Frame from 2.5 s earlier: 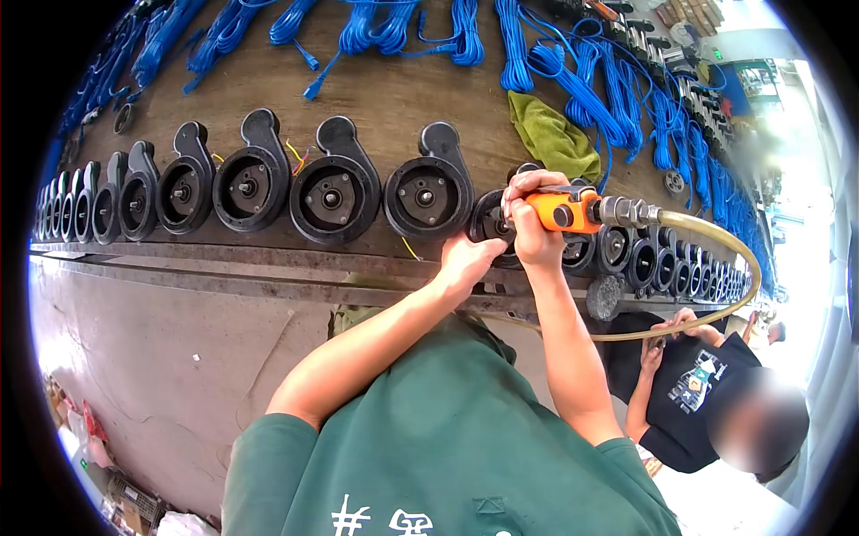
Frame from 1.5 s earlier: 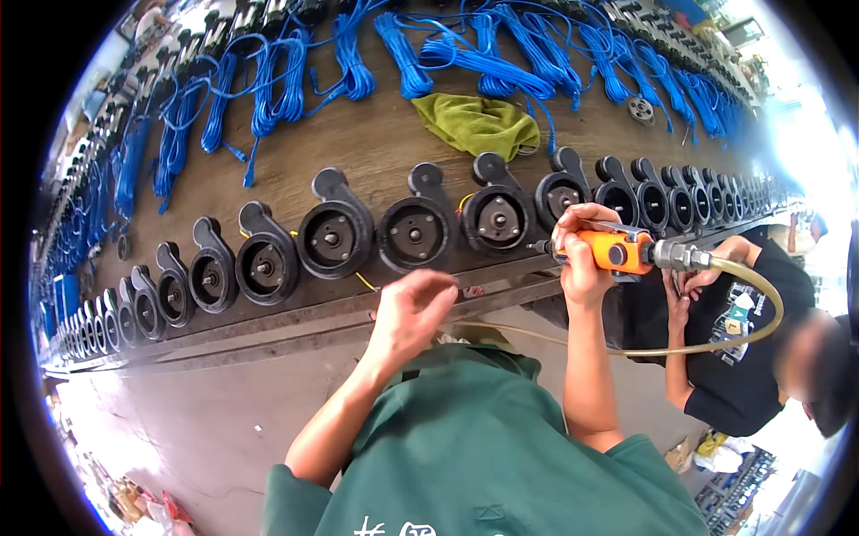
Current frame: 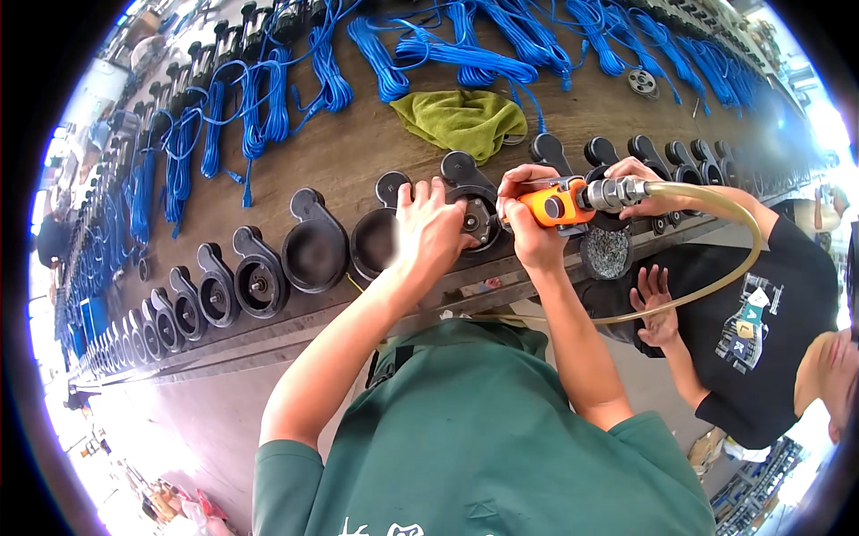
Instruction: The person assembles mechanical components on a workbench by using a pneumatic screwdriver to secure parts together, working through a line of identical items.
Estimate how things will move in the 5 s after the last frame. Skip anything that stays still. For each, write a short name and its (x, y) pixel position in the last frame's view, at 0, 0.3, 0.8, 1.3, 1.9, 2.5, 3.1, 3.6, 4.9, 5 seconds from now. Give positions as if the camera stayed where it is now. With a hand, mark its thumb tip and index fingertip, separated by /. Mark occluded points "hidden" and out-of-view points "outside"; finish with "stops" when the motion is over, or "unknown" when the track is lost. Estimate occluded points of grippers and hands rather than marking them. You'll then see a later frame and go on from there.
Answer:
orange pneumatic screwdriver: (558, 204) (558, 186) (548, 165) (528, 157) (554, 201) (558, 208) (549, 215) (550, 216) (528, 166) (524, 166)
left hand: (471, 239)/(459, 203) (472, 239)/(457, 214) (473, 236)/(459, 215) (473, 236)/(458, 218) (472, 236)/(454, 219) (471, 236)/(453, 219) (474, 237)/(454, 220) (475, 239)/(459, 221) stops
right hand: (504, 200)/(514, 176) (505, 183)/(514, 162) (496, 165)/(505, 146) (480, 164)/(482, 145) (503, 198)/(509, 175) (508, 206)/(510, 181) (498, 216)/(503, 194) (496, 217)/(502, 192) (481, 176)/(483, 159) (477, 174)/(480, 159)

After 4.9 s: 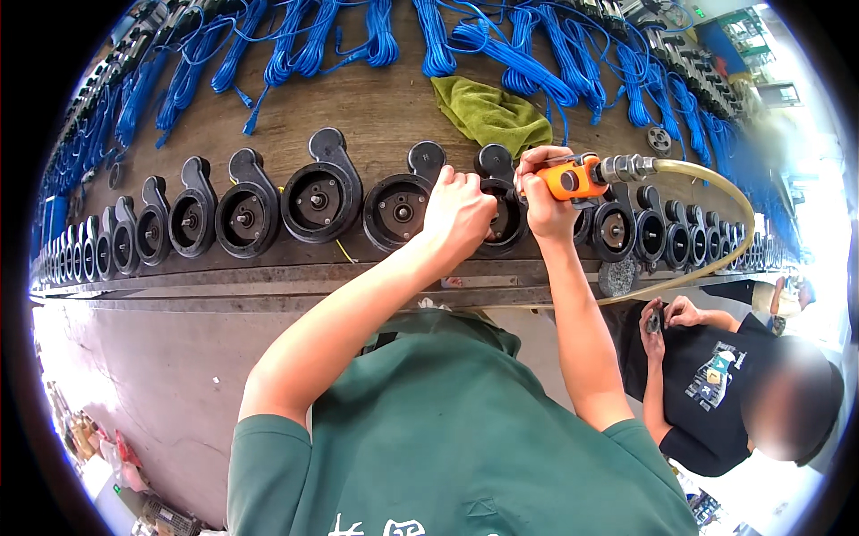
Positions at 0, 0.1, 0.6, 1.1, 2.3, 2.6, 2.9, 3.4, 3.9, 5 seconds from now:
orange pneumatic screwdriver: (570, 180) (566, 178) (576, 191) (559, 193) (583, 223) (585, 221) (567, 228) (640, 276) (664, 283) (651, 231)
left hand: (488, 234)/(476, 214) (489, 234)/(476, 211) (467, 249)/(471, 178) (467, 248)/(471, 178) (468, 243)/(479, 195) unknown
right hand: (523, 173)/(532, 159) (520, 171)/(528, 158) (526, 180)/(533, 155) (508, 182)/(515, 160) (538, 207)/(548, 181) (539, 206)/(549, 183) (521, 217)/(529, 198) (599, 245)/(621, 218) (640, 260)/(652, 244) (621, 208)/(635, 194)

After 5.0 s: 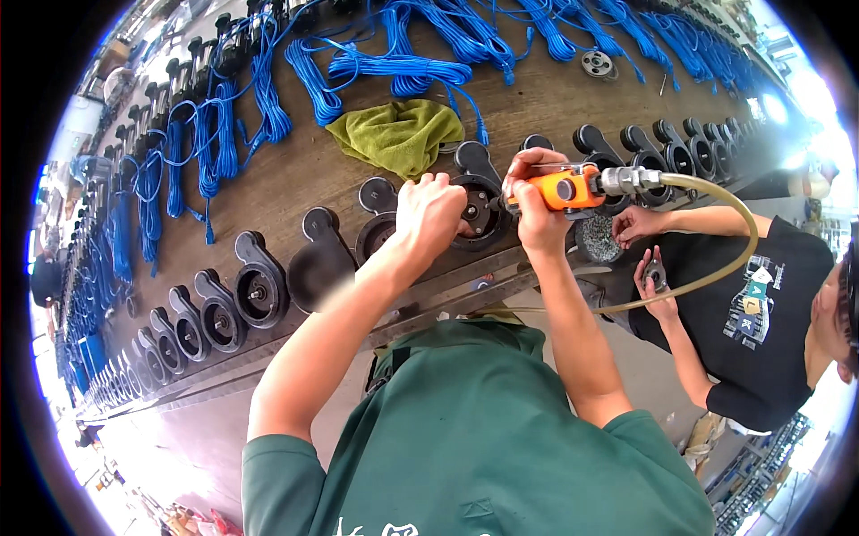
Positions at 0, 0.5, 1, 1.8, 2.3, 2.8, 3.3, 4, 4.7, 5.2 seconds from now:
orange pneumatic screwdriver: (565, 189) (559, 164) (556, 160) (528, 154) (558, 192) (559, 194) (553, 190) (537, 201) (516, 165) (509, 168)
left hand: (465, 231)/(451, 210) (466, 228)/(453, 208) (465, 227)/(456, 204) (469, 228)/(454, 209) (471, 226)/(452, 208) (467, 224)/(455, 206) (465, 222)/(458, 204) (458, 213)/(457, 194) (474, 231)/(475, 248) (470, 225)/(468, 236)
right hand: (515, 180)/(524, 157) (510, 158)/(519, 138) (509, 157)/(516, 140) (485, 160)/(483, 136) (504, 193)/(508, 167) (509, 195)/(510, 169) (504, 193)/(506, 169) (488, 205)/(491, 183) (468, 175)/(462, 152) (461, 179)/(456, 159)

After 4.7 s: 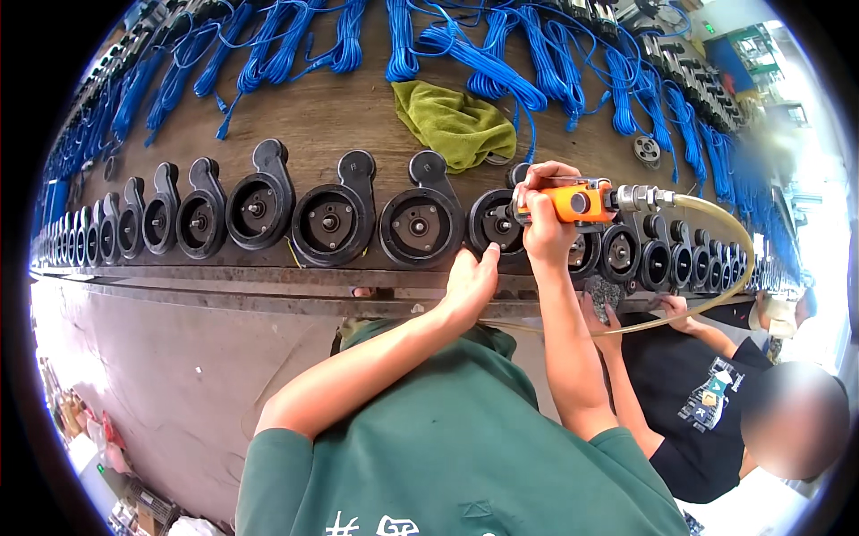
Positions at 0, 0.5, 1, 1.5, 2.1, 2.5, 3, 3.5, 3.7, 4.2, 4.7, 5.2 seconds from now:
orange pneumatic screwdriver: (578, 204) (574, 203) (561, 192) (557, 193) (585, 234) (588, 237) (571, 253) (609, 212) (612, 207) (591, 210) (653, 280) (658, 309)
left hand: (499, 245)/(487, 262) (493, 238)/(483, 248) (496, 238)/(484, 252) (497, 236)/(482, 249) (492, 231)/(485, 241) (495, 231)/(494, 242) (499, 234)/(490, 247) (499, 235)/(499, 245) (499, 235)/(499, 245) (499, 235)/(496, 243) (535, 282)/(526, 277) (552, 256)/(554, 230)
right hand: (531, 192)/(538, 170) (525, 192)/(532, 173) (515, 187)/(520, 168) (509, 186)/(516, 169) (545, 224)/(552, 200) (546, 228)/(554, 205) (527, 241)/(535, 226) (572, 199)/(576, 178) (571, 192)/(579, 173) (547, 201)/(554, 186) (619, 245)/(638, 231) (638, 282)/(654, 272)

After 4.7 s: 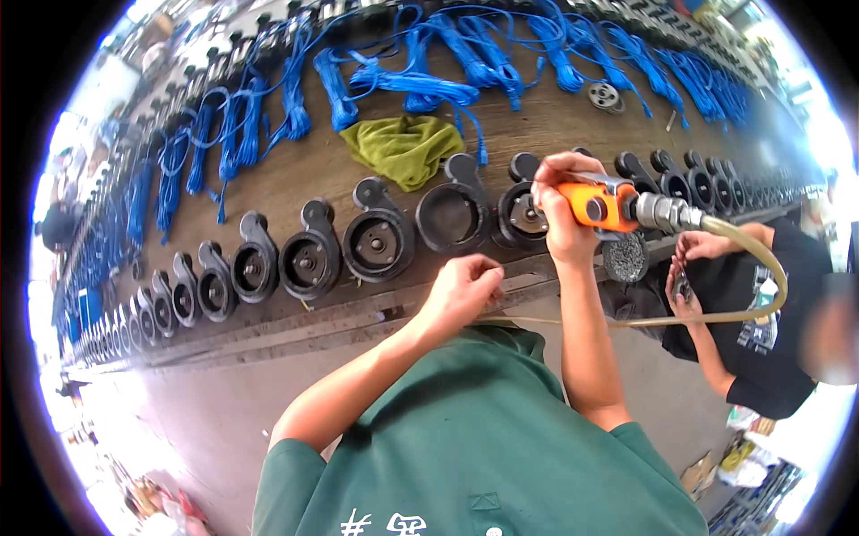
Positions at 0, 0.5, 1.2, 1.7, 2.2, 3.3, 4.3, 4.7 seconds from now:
orange pneumatic screwdriver: (596, 206) (637, 241) (607, 211) (603, 194) (597, 182) (595, 180) (591, 180) (603, 205)
left hand: (495, 262)/(491, 261) (513, 232)/(506, 206) (512, 240)/(512, 207) (506, 236)/(503, 218) stops
right hand: (540, 186)/(550, 162) (599, 220)/(613, 203) (568, 198)/(577, 181) (559, 183)/(567, 167) (559, 173)/(568, 160) (555, 173)/(564, 159) (550, 176)/(555, 158) (562, 199)/(567, 183)

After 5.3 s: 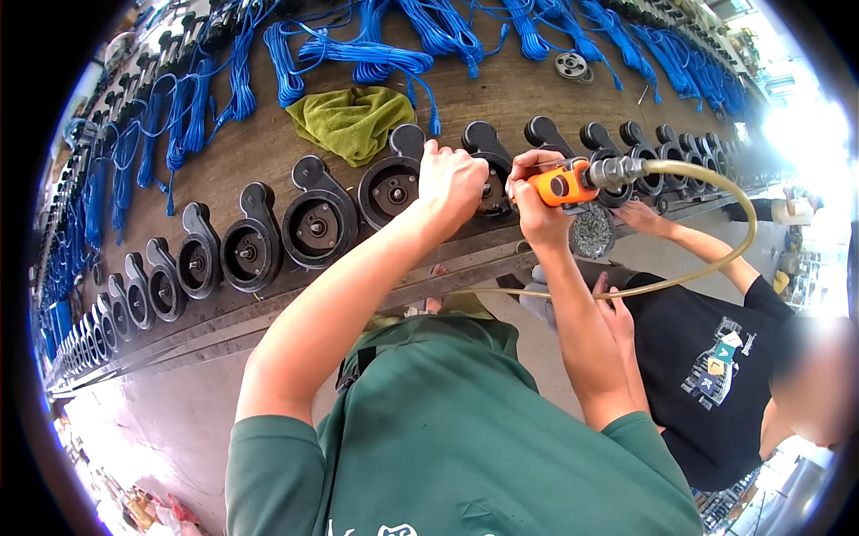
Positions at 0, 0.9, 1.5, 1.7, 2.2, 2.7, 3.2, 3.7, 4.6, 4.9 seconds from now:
orange pneumatic screwdriver: (562, 185) (584, 181) (556, 145) (548, 138) (540, 157) (536, 150) (517, 156) (510, 157) (554, 199) (561, 190)
left hand: (476, 205)/(467, 185) (479, 231)/(456, 155) (477, 231)/(456, 156) (478, 231)/(457, 157) (477, 231)/(459, 157) (477, 229)/(459, 156) (479, 226)/(459, 158) (480, 226)/(459, 158) (482, 233)/(472, 195) (478, 226)/(470, 192)
right hand: (514, 180)/(521, 164) (532, 166)/(537, 142) (512, 141)/(518, 126) (504, 139)/(511, 128) (486, 156)/(490, 134) (486, 152)/(489, 133) (469, 161)/(472, 144) (463, 165)/(468, 147) (509, 190)/(515, 168) (515, 182)/(525, 161)

